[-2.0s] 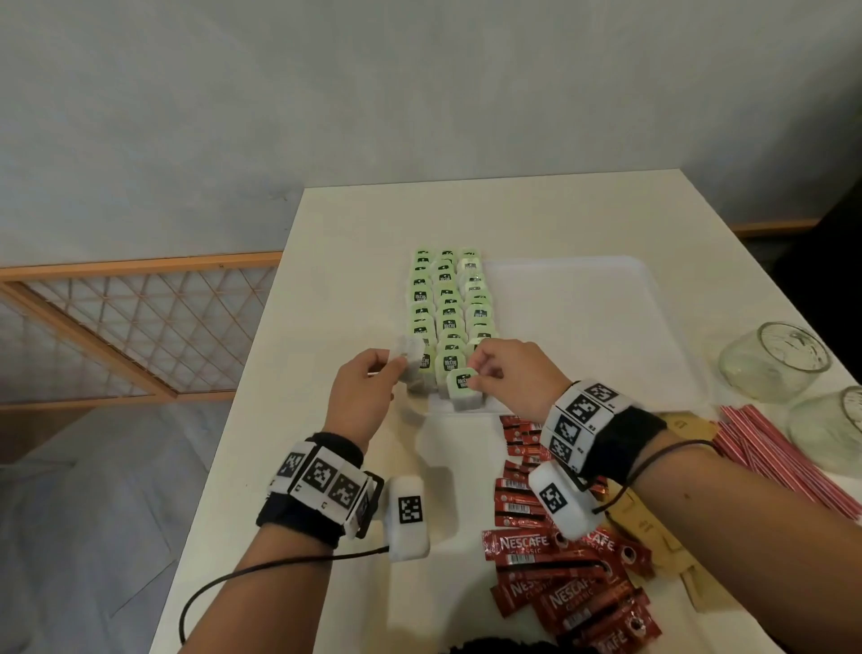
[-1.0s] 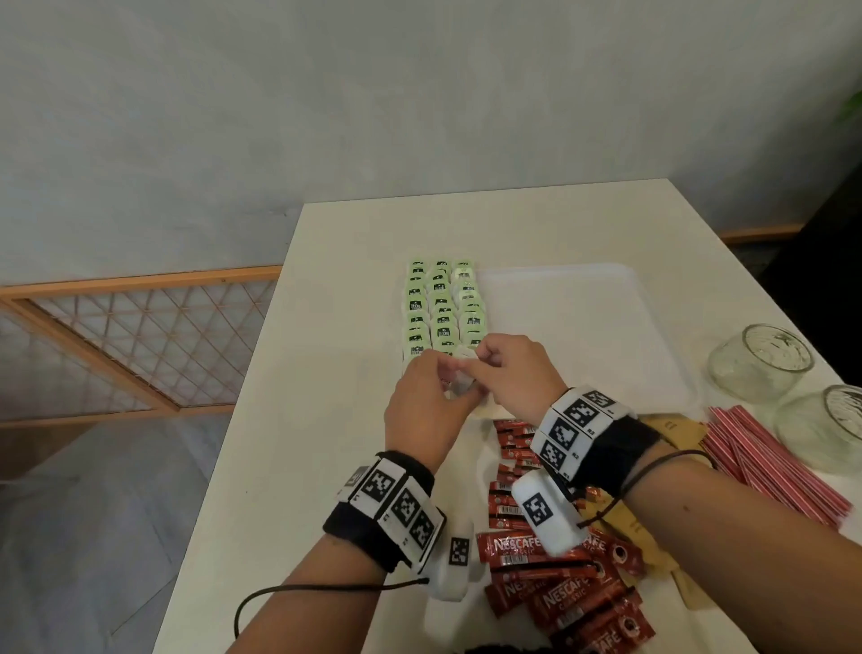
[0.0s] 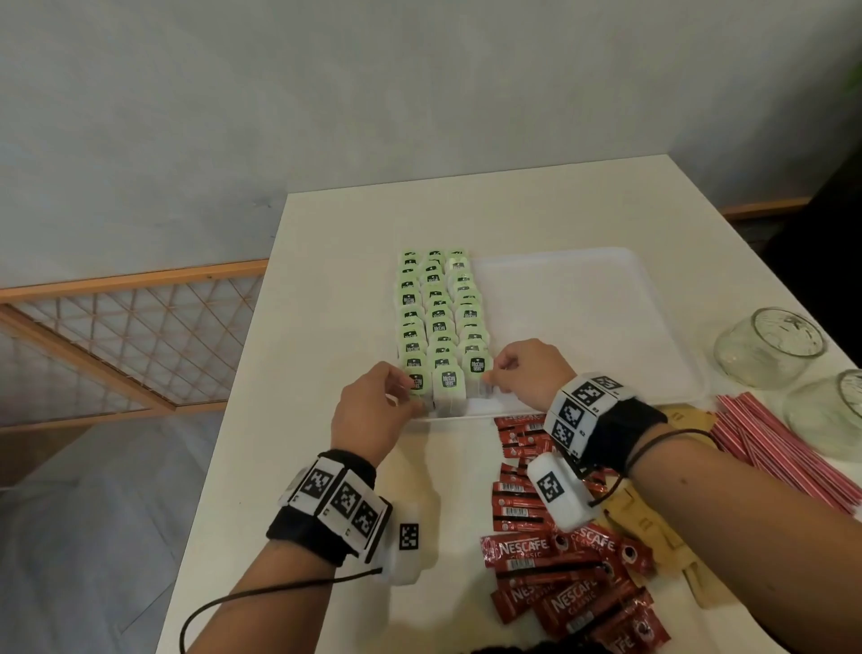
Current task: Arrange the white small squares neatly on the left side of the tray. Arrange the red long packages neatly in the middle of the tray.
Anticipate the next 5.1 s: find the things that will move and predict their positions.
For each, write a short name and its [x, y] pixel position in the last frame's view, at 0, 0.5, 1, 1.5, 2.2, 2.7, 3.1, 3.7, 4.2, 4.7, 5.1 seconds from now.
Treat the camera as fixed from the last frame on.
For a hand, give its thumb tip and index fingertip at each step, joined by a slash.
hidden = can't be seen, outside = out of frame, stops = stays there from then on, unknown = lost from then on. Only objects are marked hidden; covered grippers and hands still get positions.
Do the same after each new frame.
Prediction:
bunch of red Nescafe sachets: [523, 442] [523, 442] [523, 442] [595, 480] [586, 460] [591, 460] [553, 380] [544, 345] [543, 312] [511, 290] [472, 265]
red Nescafe sachet: hidden hidden [575, 466] [612, 521] [633, 495] [618, 445] [645, 370] [582, 360] [594, 325] [566, 283] [529, 261]
left hand: [426, 399]/[410, 387] [456, 407]/[448, 401] [516, 454]/[517, 447] [591, 490]/[593, 431] [558, 456]/[563, 434] [570, 440]/[592, 417] [589, 377]/[564, 367] [533, 305]/[556, 314] [581, 315]/[556, 335] [540, 277]/[539, 295] [497, 259]/[489, 276]
right hand: [481, 373]/[493, 381] [483, 375]/[489, 366] [586, 452]/[589, 440] [616, 537]/[629, 521] [650, 507]/[662, 497] [642, 445]/[647, 442] [668, 385]/[671, 380] [602, 364]/[613, 369] [610, 328]/[598, 329] [586, 288]/[597, 292] [565, 260]/[554, 261]

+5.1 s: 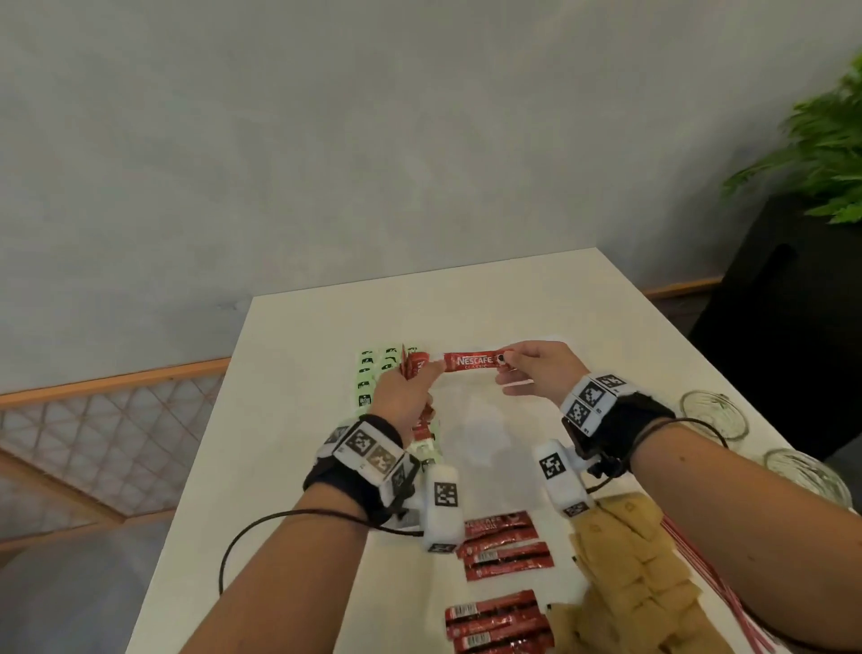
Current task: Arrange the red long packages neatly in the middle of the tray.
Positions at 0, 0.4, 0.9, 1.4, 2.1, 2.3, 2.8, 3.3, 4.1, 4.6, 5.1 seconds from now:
bunch of red Nescafe sachets: [418, 371] [378, 371] [387, 374] [437, 391] [446, 395] [440, 387] [456, 396] [420, 368] [390, 367] [433, 399] [416, 415]
red Nescafe sachet: [474, 360] [458, 360] stops
red Nescafe sachet: hidden hidden hidden [474, 396] [500, 362] [507, 390] [490, 413] [477, 383] [454, 367] stops
left hand: [442, 362]/[436, 378] [392, 361]/[399, 353] [410, 368]/[409, 369] [472, 409]/[459, 395] [473, 390]/[476, 395] [477, 387]/[464, 384] [482, 395]/[482, 410] [444, 359]/[444, 382] [405, 367]/[412, 374] [453, 401]/[455, 417] [449, 410]/[454, 425]
right hand: [507, 357]/[497, 358] [481, 353]/[483, 357] [475, 344]/[490, 345] [488, 380]/[485, 390] [494, 366]/[496, 375] [504, 385]/[507, 392] [490, 408]/[494, 417] [508, 380]/[501, 378] [472, 360]/[490, 359] [471, 351]/[471, 368] [513, 396]/[508, 402]

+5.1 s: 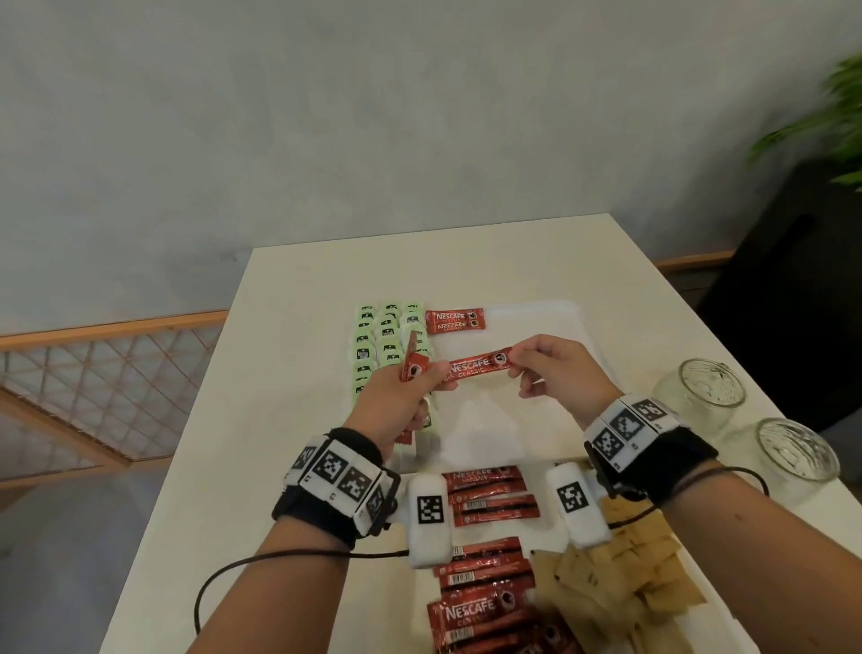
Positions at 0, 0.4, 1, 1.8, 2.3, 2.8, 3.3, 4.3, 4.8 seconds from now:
bunch of red Nescafe sachets: [414, 367] [441, 366] [398, 330] [381, 337] [413, 345] [411, 355] [438, 367] hidden hidden
red Nescafe sachet: [477, 364] [468, 383] [475, 345] [456, 333] stops
red Nescafe sachet: hidden hidden hidden hidden [437, 353] [473, 360] [485, 377] [462, 347] [457, 340]
left hand: [446, 362]/[450, 378] [461, 367]/[466, 380] [424, 330]/[424, 345] [386, 324]/[400, 326] [436, 338]/[437, 357] [446, 360]/[445, 372] [466, 381]/[468, 395] [392, 301]/[409, 338] [390, 335]/[401, 347]
right hand: [512, 352]/[506, 359] [464, 382]/[473, 385] [506, 341]/[496, 344] [469, 327]/[491, 318] [472, 308]/[475, 324] [504, 341]/[500, 349] [480, 387]/[481, 387] [481, 341]/[503, 328] [474, 332]/[497, 323]

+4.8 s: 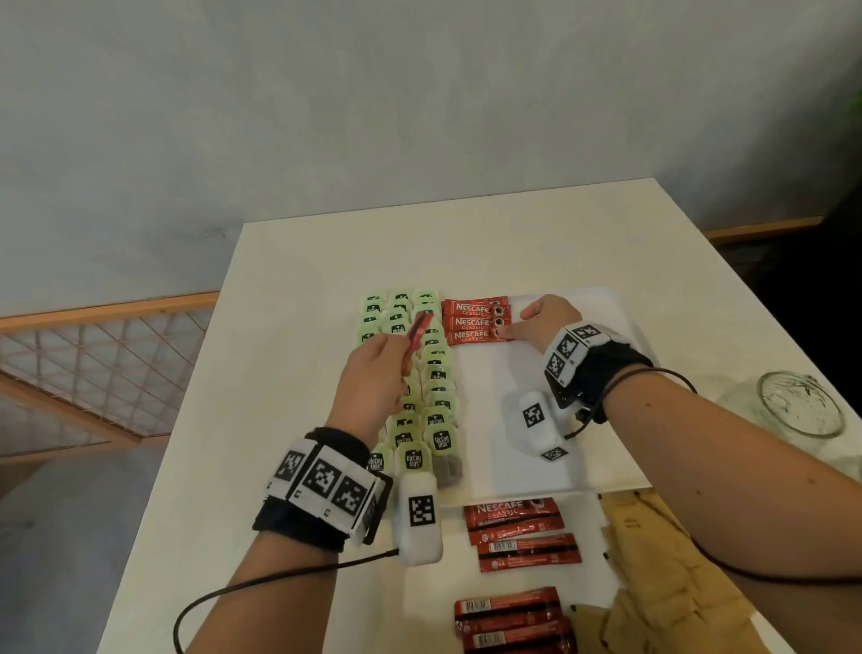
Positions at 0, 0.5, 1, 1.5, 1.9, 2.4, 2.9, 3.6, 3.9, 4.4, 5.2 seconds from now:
red Nescafe sachet: [416, 338] [486, 378] [488, 383] [480, 388] [493, 354] [483, 351] [481, 343] stops
bunch of red Nescafe sachets: outside outside outside outside outside outside outside outside outside [540, 650] [541, 508]
left hand: [401, 341]/[415, 355] [490, 389]/[486, 379] [460, 378]/[466, 393] [460, 386]/[466, 398] [417, 345]/[434, 339] [399, 344]/[416, 335] [410, 326]/[425, 317] outside outside/[529, 641] outside/[517, 620] [600, 555]/[583, 580]
right hand: [498, 328]/[525, 315] [496, 337]/[483, 360] [522, 390]/[513, 367] [499, 389]/[506, 394] [526, 350]/[523, 348] [513, 349]/[526, 332] [517, 327]/[535, 319] outside outside outside [588, 574]/[618, 577]

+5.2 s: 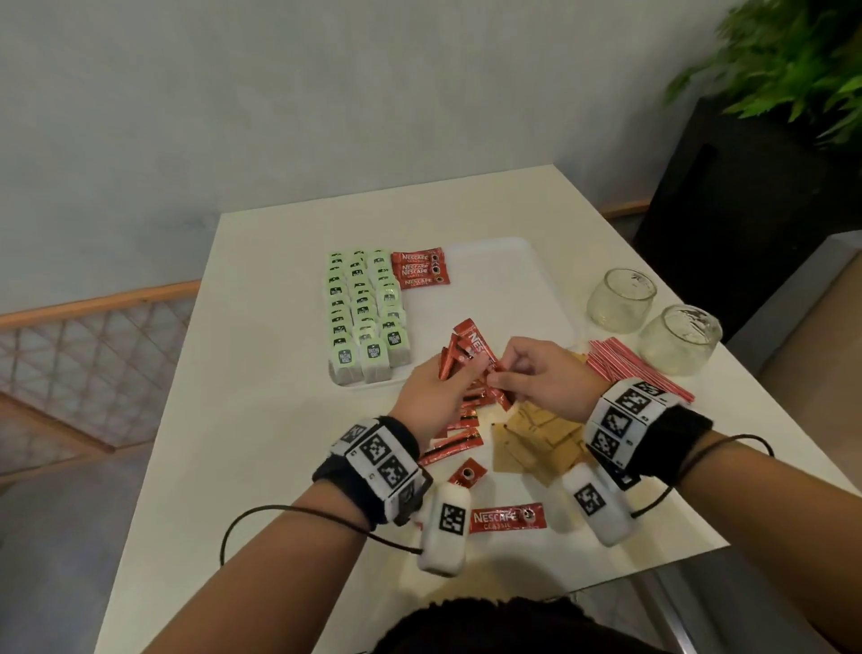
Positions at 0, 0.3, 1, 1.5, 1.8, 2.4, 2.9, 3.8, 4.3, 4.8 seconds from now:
bunch of red Nescafe sachets: [461, 359] [446, 371] [422, 304] [388, 283] [375, 278] [362, 289] [406, 281] [403, 288] [405, 289] [390, 283]
red Nescafe sachet: [482, 356] [479, 355] [461, 322] [447, 291] [436, 298] [422, 285] stops
red Nescafe sachet: hidden hidden hidden hidden hidden hidden [430, 309] [447, 300] [447, 299] [436, 289]
left hand: [488, 355]/[481, 377] [452, 351]/[467, 364] [457, 308]/[441, 326] [412, 279]/[411, 296] [382, 263]/[393, 265] [371, 266]/[376, 272] [430, 271]/[424, 286] [432, 297]/[420, 288] [441, 300]/[434, 291] [417, 285]/[418, 297]
right hand: [487, 379]/[506, 380] [504, 357]/[507, 361] [463, 312]/[463, 319] [474, 284]/[473, 287] [457, 288]/[459, 292] [440, 277]/[454, 272] [428, 284]/[429, 302] [458, 314]/[457, 273] [461, 283]/[456, 270] [451, 282]/[457, 287]

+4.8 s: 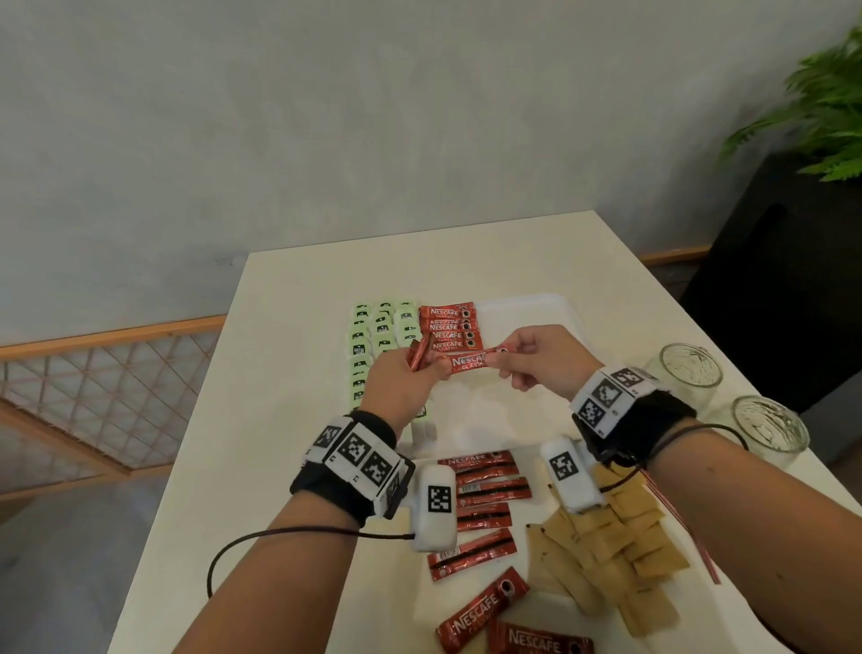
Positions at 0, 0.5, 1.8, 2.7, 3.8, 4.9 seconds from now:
bunch of red Nescafe sachets: [419, 352] [389, 330] [414, 370] [421, 364] hidden hidden
red Nescafe sachet: hidden hidden [467, 375] [465, 365] [460, 362] [456, 362]
red Nescafe sachet: hidden hidden hidden hidden [396, 350] [483, 372]
left hand: [449, 359]/[449, 371] [396, 339]/[412, 339] [447, 367]/[452, 377] [447, 360]/[451, 370] [389, 345]/[396, 348] [468, 379]/[467, 379]
right hand: [486, 358]/[493, 363] [492, 360]/[495, 359] [492, 380]/[485, 369] [480, 356]/[489, 357] [478, 346]/[493, 339] [508, 358]/[508, 364]

